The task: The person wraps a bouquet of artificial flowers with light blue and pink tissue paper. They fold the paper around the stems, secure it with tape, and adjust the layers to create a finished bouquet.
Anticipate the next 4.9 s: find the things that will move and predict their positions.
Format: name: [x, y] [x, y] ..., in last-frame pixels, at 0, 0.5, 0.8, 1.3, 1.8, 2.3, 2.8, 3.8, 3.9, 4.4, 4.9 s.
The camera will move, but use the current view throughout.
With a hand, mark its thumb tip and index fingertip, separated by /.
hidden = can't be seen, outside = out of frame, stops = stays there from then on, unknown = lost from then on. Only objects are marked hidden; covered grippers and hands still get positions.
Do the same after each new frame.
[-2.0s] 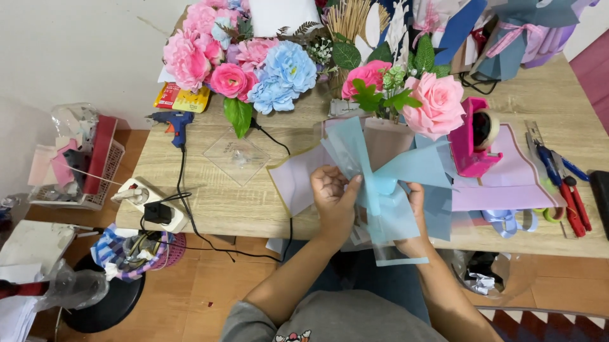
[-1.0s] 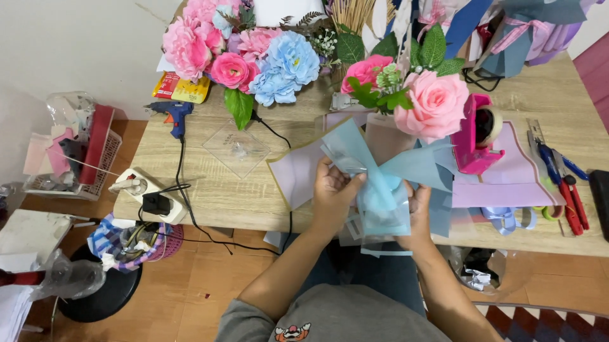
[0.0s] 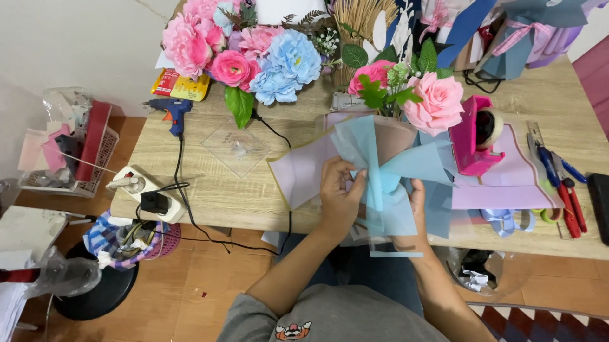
artificial flower bouquet with pink and light blue wrapping: [391, 152] [354, 176] [350, 184] [350, 181] [352, 180] stops
left hand: [361, 171]/[353, 169] [335, 195]/[335, 187] [334, 198]/[334, 190] [336, 197]/[336, 188] [335, 198]/[336, 188] [333, 197]/[335, 188] [344, 199]/[354, 191] [350, 206]/[364, 198] stops
right hand: [388, 207]/[412, 181] [361, 224]/[375, 192] [380, 233]/[378, 200] [359, 192]/[351, 184] [353, 199]/[355, 194] [353, 197]/[354, 195] [355, 199]/[355, 198] [497, 141]/[497, 148] [496, 141]/[496, 149] [495, 140]/[489, 143] [500, 144]/[500, 147]

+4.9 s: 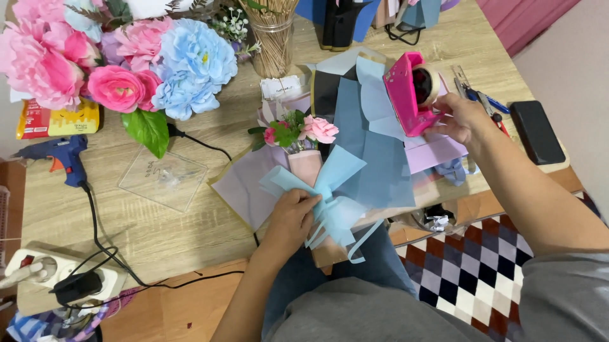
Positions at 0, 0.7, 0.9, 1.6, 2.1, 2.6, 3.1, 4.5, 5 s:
left hand: [309, 208]/[322, 196] [309, 207]/[322, 195] [310, 207]/[322, 195] [309, 208]/[323, 195] [310, 209]/[322, 194] [308, 209]/[319, 195] [305, 207]/[318, 198] [311, 205]/[312, 205] [313, 205]/[312, 215]
right hand: [438, 99]/[438, 100] [438, 102]/[437, 103] [441, 105]/[439, 103] [437, 112]/[439, 113] [437, 116]/[431, 119] [426, 125]/[431, 127] [350, 188]/[343, 186] [317, 196]/[317, 195] [314, 193]/[330, 204]

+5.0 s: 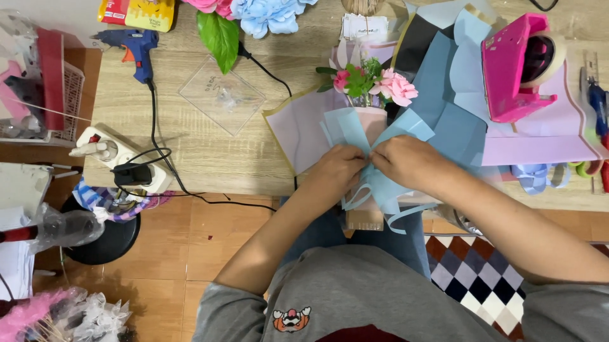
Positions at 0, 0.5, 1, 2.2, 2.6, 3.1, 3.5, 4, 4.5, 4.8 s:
left hand: [373, 165]/[368, 176] [371, 161]/[365, 177] [372, 163]/[365, 172] [372, 166]/[366, 169] [367, 167]/[368, 164] [365, 165]/[370, 156] [365, 168]/[372, 159] stops
right hand: [373, 154]/[386, 171] [381, 151]/[380, 156] [401, 167]/[384, 161] [387, 161]/[391, 160] [389, 160]/[397, 158] [431, 146]/[434, 145] [553, 84]/[551, 97] [551, 77]/[548, 82] [543, 90]/[548, 89] [533, 95]/[533, 103]

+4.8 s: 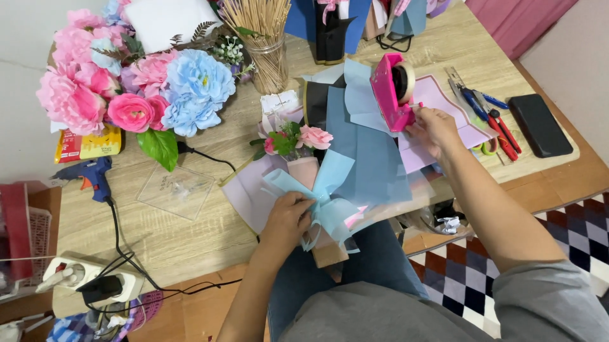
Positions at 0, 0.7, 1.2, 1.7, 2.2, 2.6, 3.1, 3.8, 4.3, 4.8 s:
artificial flower bouquet with pink and light blue wrapping: [307, 183] [307, 184] [304, 184] [302, 184] [303, 183] [301, 185] [306, 185] [338, 167] [365, 152] [370, 157]
left hand: [309, 210]/[314, 200] [310, 210]/[313, 200] [308, 215]/[310, 202] [302, 211]/[313, 198] [300, 212]/[286, 212] [298, 214]/[283, 215] [303, 217]/[283, 220] [314, 200]/[300, 202] [329, 182]/[315, 160] [334, 188]/[313, 194]
right hand: [412, 111]/[416, 116] [415, 110]/[420, 115] [394, 144]/[400, 134] [348, 182]/[361, 155] [341, 194]/[363, 160] [338, 209]/[366, 166] [342, 205]/[373, 171] [354, 190]/[382, 149] [372, 179]/[406, 140] [375, 184]/[412, 147]

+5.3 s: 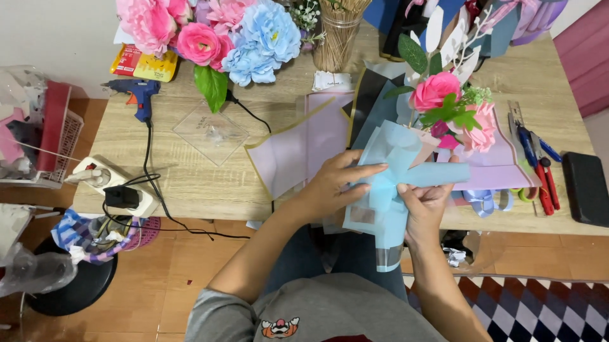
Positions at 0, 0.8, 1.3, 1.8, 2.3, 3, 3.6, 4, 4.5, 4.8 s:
artificial flower bouquet with pink and light blue wrapping: [414, 154] [406, 167] [406, 171] [391, 171] [387, 163] [351, 152] [359, 148] stops
left hand: [365, 185]/[380, 166] [362, 181]/[359, 172] [364, 191]/[364, 179] [354, 191]/[361, 180] [356, 191]/[363, 183] [329, 180]/[329, 162] [347, 180]/[333, 154] [351, 173]/[334, 153] [347, 172]/[341, 159] [350, 174]/[343, 160]
right hand: [400, 186]/[454, 160] [394, 195]/[424, 171] [393, 206]/[413, 177] [383, 199]/[401, 168] [378, 196]/[401, 164] [436, 188]/[438, 181] [356, 199]/[348, 192] [356, 183]/[351, 175] [360, 180]/[353, 184] [359, 180]/[355, 178]

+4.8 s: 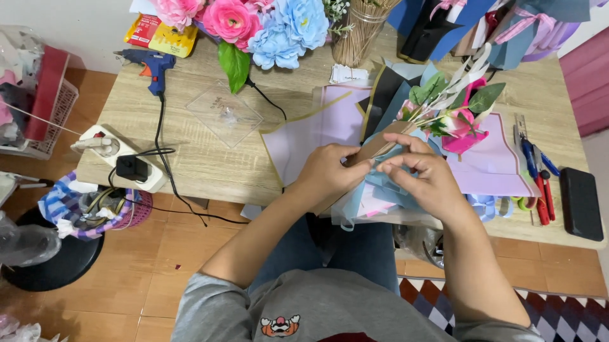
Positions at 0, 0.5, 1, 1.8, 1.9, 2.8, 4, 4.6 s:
right hand: [383, 171]/[379, 169] [393, 162]/[388, 147] [377, 172]/[373, 161] [379, 177]/[371, 170] [379, 171]/[371, 165] [380, 173]/[372, 166] [377, 174]/[377, 165] [381, 174]/[382, 155]

